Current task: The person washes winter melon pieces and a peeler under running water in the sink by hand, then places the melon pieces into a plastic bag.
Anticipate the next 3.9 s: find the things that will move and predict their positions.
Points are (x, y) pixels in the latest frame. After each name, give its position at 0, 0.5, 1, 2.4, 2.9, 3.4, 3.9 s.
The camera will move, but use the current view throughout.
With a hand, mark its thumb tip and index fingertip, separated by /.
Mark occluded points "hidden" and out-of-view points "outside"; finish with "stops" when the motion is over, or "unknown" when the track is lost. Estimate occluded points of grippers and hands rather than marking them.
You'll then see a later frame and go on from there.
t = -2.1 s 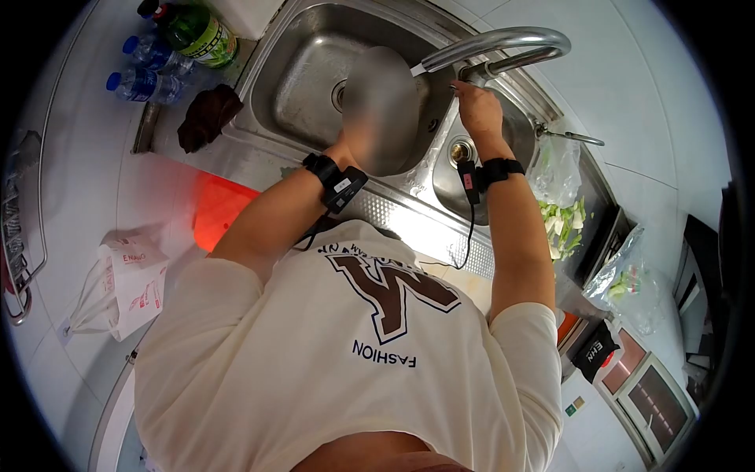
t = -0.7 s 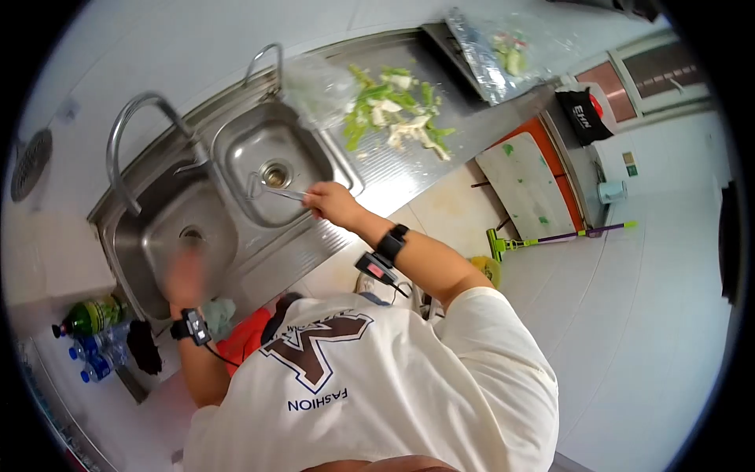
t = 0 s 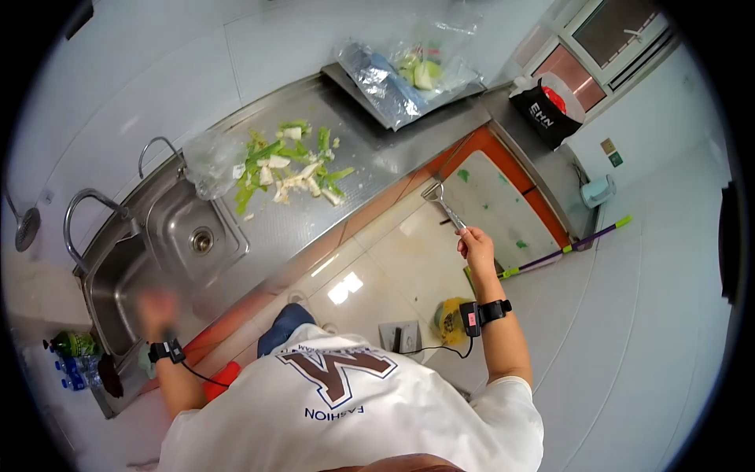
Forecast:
metal peeler: (445, 206) (496, 74) (461, 16) hidden hidden hidden hidden
left hand: (158, 294)/(160, 291) (163, 266)/(168, 268) (173, 330)/(176, 328) (251, 300)/(249, 300) (254, 164)/(253, 166) (373, 34)/(371, 38) (433, 18)/(422, 30)
right hand: (462, 229)/(456, 235) (502, 78)/(499, 84) (476, 18)/(478, 19) (466, 12)/(473, 1) (449, 29)/(450, 10) (483, 24)/(490, 14) (470, 26)/(474, 13)

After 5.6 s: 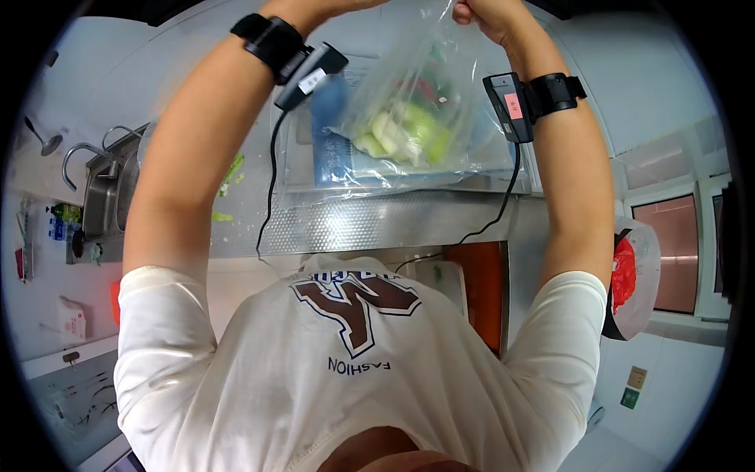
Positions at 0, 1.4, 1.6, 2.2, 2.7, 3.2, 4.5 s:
clear plastic bag of winter melon pieces: hidden (410, 119) (405, 120) (400, 138) (390, 145) (409, 121) (407, 132)

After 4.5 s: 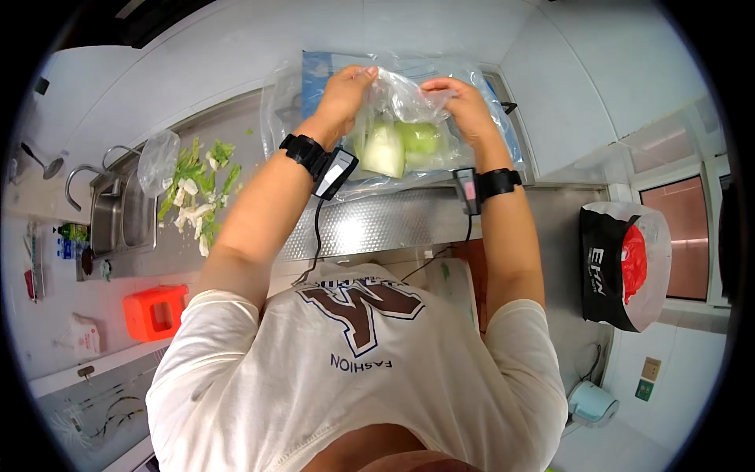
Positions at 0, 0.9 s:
right hand: (440, 101)/(429, 85) (418, 91)/(418, 86)

